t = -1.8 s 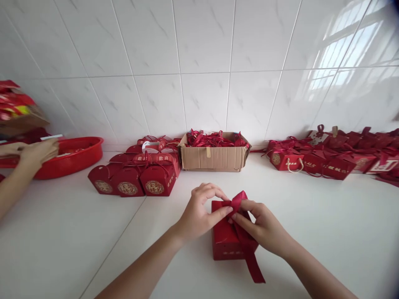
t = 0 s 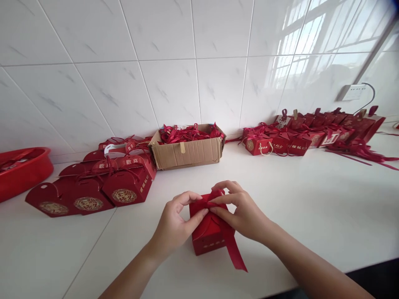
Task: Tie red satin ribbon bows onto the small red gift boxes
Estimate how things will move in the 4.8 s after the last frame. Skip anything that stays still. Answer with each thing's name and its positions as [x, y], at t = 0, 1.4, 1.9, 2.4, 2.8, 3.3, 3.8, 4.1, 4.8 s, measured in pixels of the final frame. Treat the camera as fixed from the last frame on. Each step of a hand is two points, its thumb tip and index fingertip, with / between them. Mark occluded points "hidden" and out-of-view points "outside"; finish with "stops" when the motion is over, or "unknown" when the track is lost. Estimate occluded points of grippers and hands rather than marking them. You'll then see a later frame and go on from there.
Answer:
small red gift box: [211, 228] [208, 228] [216, 244] [217, 246] [216, 248] [212, 241] stops
red satin ribbon: [210, 205] [208, 204] [216, 215] [216, 217] [210, 225] stops
left hand: [206, 208]/[205, 205] [204, 209]/[206, 206] [204, 216]/[211, 218] [205, 215]/[215, 218] [204, 215]/[212, 211] [201, 204]/[207, 209] [197, 224]/[204, 222] [201, 218]/[203, 220] [207, 220]/[203, 221]
right hand: [213, 207]/[205, 209] [212, 208]/[204, 211] [225, 208]/[224, 203] [217, 204]/[218, 208] [226, 216]/[204, 226] [225, 228]/[201, 235] [222, 228]/[201, 236] [221, 227]/[203, 235] [224, 221]/[205, 234]

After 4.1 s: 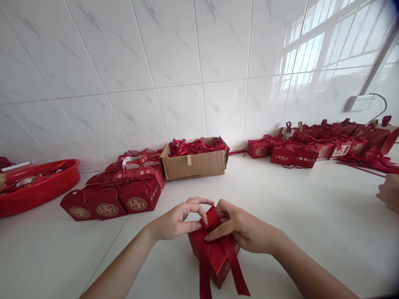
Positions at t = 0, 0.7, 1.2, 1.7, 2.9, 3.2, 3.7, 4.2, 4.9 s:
left hand: [204, 225]/[206, 228] [210, 228]/[206, 229] [204, 229]/[202, 229] [206, 225]/[203, 230] [213, 218]/[200, 224] [214, 216]/[199, 225] [214, 217]/[202, 224] [215, 219]/[209, 223] [213, 223]/[207, 226]
right hand: [223, 236]/[205, 242] [226, 230]/[207, 240] [222, 231]/[206, 241] [223, 231]/[206, 240] [228, 223]/[211, 239] [228, 223]/[211, 239] [225, 221]/[209, 239] [225, 219]/[221, 224] [229, 214]/[231, 218]

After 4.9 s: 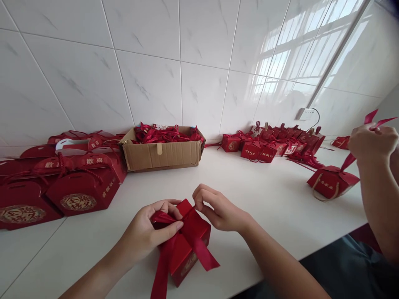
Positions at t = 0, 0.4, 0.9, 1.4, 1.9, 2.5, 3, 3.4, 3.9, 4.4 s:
small red gift box: [184, 248] [184, 248] [183, 251] [184, 251] [181, 253] [179, 261] [181, 257] [179, 255] [178, 260] [222, 198]
red satin ribbon: [181, 228] [185, 226] [184, 226] [185, 226] [183, 233] [183, 233] [185, 230] [181, 229] [182, 232] [225, 183]
left hand: [183, 221]/[175, 225] [184, 222]/[176, 224] [182, 217]/[174, 226] [185, 218]/[175, 229] [183, 228]/[178, 228] [186, 228]/[175, 237] [185, 227]/[163, 233] [184, 227]/[162, 234] [182, 228]/[166, 225] [171, 208]/[169, 198]
right hand: [201, 209]/[203, 214] [192, 207]/[207, 213] [195, 214]/[202, 214] [192, 218]/[209, 224] [195, 216]/[211, 220] [195, 213]/[210, 218] [197, 208]/[211, 214] [197, 211]/[211, 215] [221, 257]/[189, 212] [231, 204]/[223, 180]

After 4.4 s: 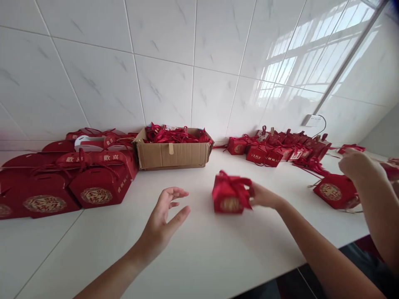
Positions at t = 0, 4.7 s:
small red gift box: [229, 197] [224, 146]
red satin ribbon: [233, 183] [225, 138]
right hand: [238, 203]/[230, 180] [253, 152]/[264, 149]

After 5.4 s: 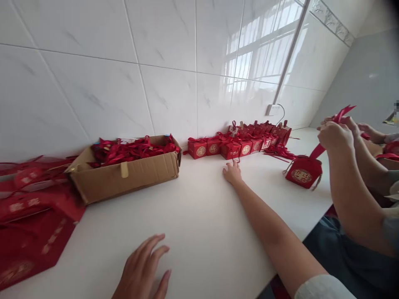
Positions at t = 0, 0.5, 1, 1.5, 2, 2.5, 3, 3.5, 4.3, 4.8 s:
red gift box with cord handles: hidden hidden outside outside [157, 288] [161, 275] [157, 259] [154, 258] [141, 270] [141, 270]
red satin ribbon: hidden hidden hidden hidden hidden hidden hidden hidden [214, 159] [174, 167]
right hand: [226, 166]/[228, 162] [226, 175]/[227, 171] [234, 172]/[230, 169] [236, 172]/[227, 172] [226, 185]/[225, 180] [221, 183]/[218, 178] [197, 217]/[189, 196] [187, 154]/[188, 155] [220, 136]/[218, 128] [181, 166]/[179, 167]

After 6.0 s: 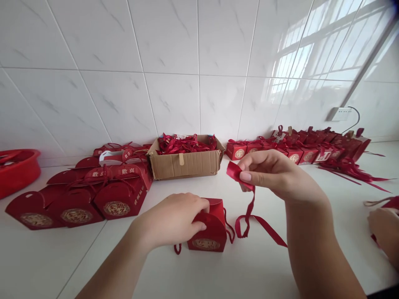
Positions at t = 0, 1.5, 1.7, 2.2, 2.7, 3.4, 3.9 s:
red gift box with cord handles: [208, 227] [192, 219] [193, 216] [190, 214] [202, 216] [205, 219] [206, 215]
red satin ribbon: [248, 199] [231, 218] [219, 213] [237, 175] [223, 202] [219, 212] [208, 200]
left hand: [200, 222]/[199, 225] [196, 193]/[195, 206] [199, 178]/[200, 185] [178, 203]/[174, 203] [188, 197]/[191, 195] [192, 190]/[187, 205] [177, 190]/[171, 197]
right hand: [240, 175]/[242, 182] [210, 198]/[215, 204] [203, 184]/[198, 186] [296, 131]/[287, 139] [205, 177]/[207, 189] [197, 194]/[200, 206] [202, 189]/[201, 193]

